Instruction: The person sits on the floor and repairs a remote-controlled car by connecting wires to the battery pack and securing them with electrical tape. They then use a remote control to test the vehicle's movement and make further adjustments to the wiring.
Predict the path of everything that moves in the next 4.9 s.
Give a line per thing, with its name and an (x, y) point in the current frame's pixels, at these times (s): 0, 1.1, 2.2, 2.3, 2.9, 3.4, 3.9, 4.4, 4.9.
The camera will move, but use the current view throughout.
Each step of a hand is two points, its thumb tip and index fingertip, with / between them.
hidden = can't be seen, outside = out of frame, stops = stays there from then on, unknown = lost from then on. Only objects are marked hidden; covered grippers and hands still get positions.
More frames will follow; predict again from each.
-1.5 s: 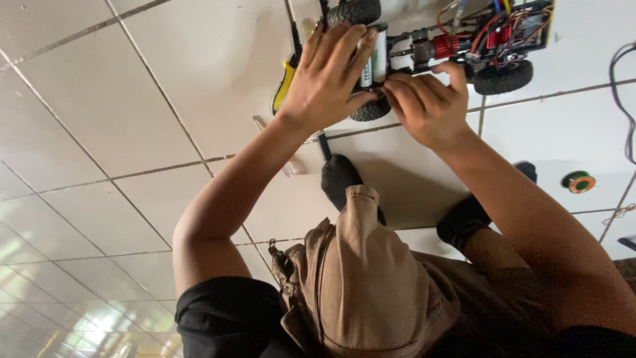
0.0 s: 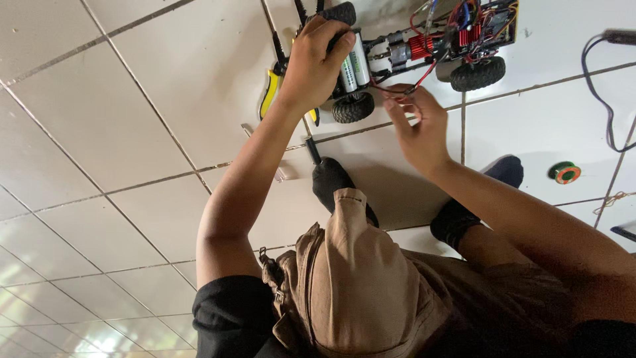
black battery holder with white cells: (352, 66) (342, 81) (342, 81) (342, 81) (342, 81) (342, 81) (358, 96) (360, 95) (358, 90)
black-handled screwdriver with silver cap: (312, 149) (312, 149) (319, 152) (319, 151) (323, 95) (333, 68) hidden hidden hidden
red power wire: (399, 92) (354, 105) (351, 60) (354, 62) (360, 64) (362, 61) (365, 60) stops
left hand: (352, 36)/(349, 32) (331, 105)/(326, 103) (330, 154)/(313, 148) (328, 153)/(313, 144) (339, 101)/(319, 88) (349, 85)/(334, 65) (371, 138)/(337, 67) (360, 125)/(346, 71) (352, 121)/(343, 73)
right hand: (388, 100)/(387, 95) (375, 99)/(368, 107) (360, 71)/(371, 62) (364, 71)/(372, 64) (367, 83)/(370, 67) (374, 78)/(361, 46) (374, 77)/(369, 56) (374, 75)/(376, 65) (370, 74)/(375, 58)

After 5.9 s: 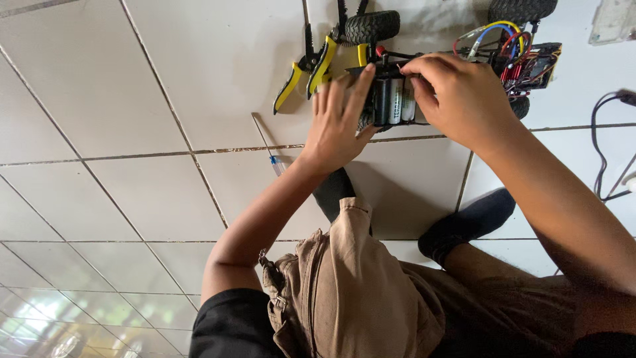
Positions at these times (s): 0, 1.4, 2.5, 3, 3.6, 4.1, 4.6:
black battery holder with white cells: (394, 100) (383, 86) (388, 84) (388, 84) (391, 87) (395, 86) (402, 94)
red power wire: (402, 68) (397, 68) (399, 60) (402, 53) (408, 56) hidden hidden
left hand: (375, 130)/(368, 67) (378, 77)/(363, 69) (383, 76)/(364, 59) (387, 122)/(372, 55) (371, 110)/(386, 50) (373, 111)/(387, 54) (399, 94)/(390, 60)
right hand: (413, 79)/(411, 73) (402, 75)/(403, 65) (411, 61)/(410, 60) (415, 60)/(413, 56) (417, 61)/(416, 59) (427, 63)/(421, 57) (421, 62)/(420, 52)

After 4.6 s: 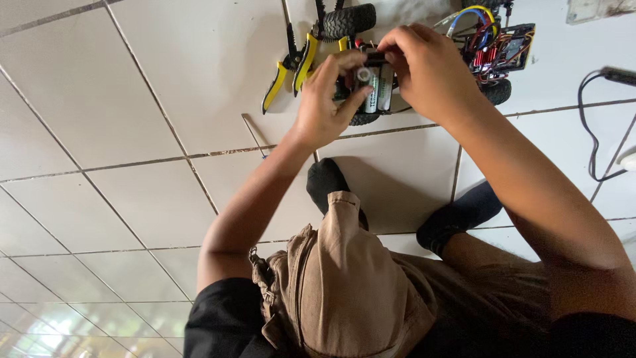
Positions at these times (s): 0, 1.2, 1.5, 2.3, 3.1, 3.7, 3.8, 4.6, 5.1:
black battery holder with white cells: (374, 87) (367, 88) (367, 88) (357, 93) (361, 91) (371, 87) (374, 87) (371, 84) (372, 78)
black-handled screwdriver with silver cap: (364, 75) (307, 132) (297, 147) hidden hidden hidden hidden hidden hidden
red power wire: hidden (403, 86) (401, 87) (373, 80) (377, 86) (398, 76) (402, 73) (407, 97) (403, 60)
left hand: (371, 88)/(358, 56) (309, 134)/(299, 118) (373, 106)/(324, 72) (355, 111)/(346, 79) (356, 106)/(354, 79) (355, 108)/(368, 81) (355, 108)/(369, 81) (356, 103)/(363, 75) (361, 103)/(355, 71)
right hand: (389, 55)/(386, 46) (392, 50)/(388, 43) (391, 43)/(379, 38) (377, 83)/(379, 73) (381, 91)/(377, 82) (394, 86)/(401, 84) (402, 82)/(407, 77) (397, 75)/(394, 75) (402, 66)/(408, 62)

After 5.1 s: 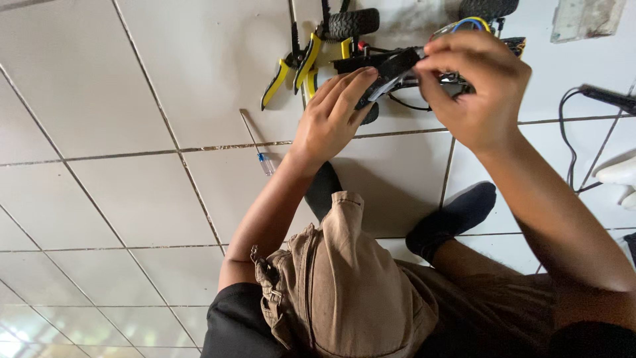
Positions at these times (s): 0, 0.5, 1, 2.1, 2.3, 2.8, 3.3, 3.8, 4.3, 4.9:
black battery holder with white cells: (388, 76) (413, 65) (437, 72) (440, 79) (431, 87) (411, 95) (401, 89) (397, 91) (394, 91) (394, 96)
red power wire: (421, 58) hidden hidden (460, 60) (457, 62) (429, 56) hidden hidden hidden hidden
left hand: (371, 103)/(370, 69) (384, 102)/(391, 59) (395, 97)/(420, 69) (402, 101)/(435, 61) (398, 113)/(433, 63) (392, 134)/(411, 55) (388, 128)/(395, 50) (388, 128)/(395, 51) (388, 129)/(394, 52) (384, 131)/(386, 49)
right hand: (419, 64)/(426, 60) (460, 56)/(470, 48) (454, 84)/(456, 65) (469, 72)/(472, 48) (463, 72)/(476, 51) (437, 63)/(448, 49) (401, 88)/(411, 39) (399, 79)/(405, 34) (399, 79)/(402, 34) (403, 71)/(399, 54)

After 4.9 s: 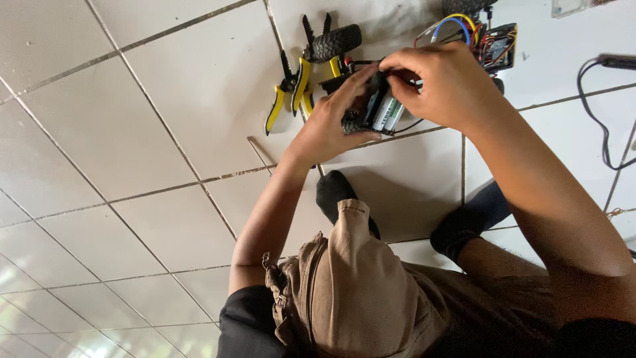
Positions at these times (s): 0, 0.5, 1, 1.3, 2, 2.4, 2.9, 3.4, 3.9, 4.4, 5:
black battery holder with white cells: (386, 106) (364, 102) (363, 105) (361, 106) (360, 109) (362, 107) (361, 110) (362, 106) stops
black-handled screwdriver with silver cap: hidden (310, 148) (337, 107) (350, 93) hidden hidden hidden hidden hidden hidden hidden
left hand: (382, 141)/(371, 62) (317, 149)/(301, 137) (338, 122)/(322, 103) (348, 108)/(345, 89) (353, 133)/(361, 91) (347, 131)/(357, 81) (346, 128)/(354, 82) (348, 131)/(350, 84) (346, 125)/(356, 90) (347, 127)/(352, 90) (357, 97)/(346, 87)
right hand: (392, 80)/(385, 64) (373, 76)/(368, 69) (369, 75)/(364, 66) (364, 78)/(361, 68) (366, 77)/(357, 69) (362, 75)/(354, 69) (363, 79)/(355, 72) (369, 74)/(353, 63) (368, 77)/(352, 69) (368, 89)/(355, 69) (372, 159)/(390, 144)

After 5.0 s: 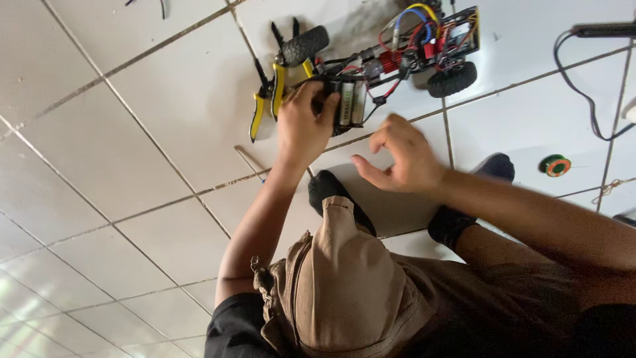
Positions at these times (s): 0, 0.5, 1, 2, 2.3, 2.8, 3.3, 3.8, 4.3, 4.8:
black battery holder with white cells: (345, 104) (344, 104) (345, 106) (352, 102) (358, 99) (354, 102) (354, 104) (354, 105) (357, 104) (361, 104)
left hand: (334, 95)/(323, 86) (335, 98)/(325, 93) (335, 99)/(328, 91) (336, 99)/(335, 92) (343, 119)/(327, 71) (342, 128)/(342, 71) (341, 130)/(343, 72) (340, 129)/(343, 75) (341, 128)/(330, 73) (345, 126)/(337, 77)
right hand: (355, 156)/(370, 140) (348, 138)/(373, 71) (347, 133)/(365, 77) (343, 131)/(370, 69) (349, 127)/(376, 65) (347, 130)/(368, 70) (347, 130)/(365, 70) (350, 131)/(366, 72) (354, 128)/(372, 72) (351, 128)/(375, 80)

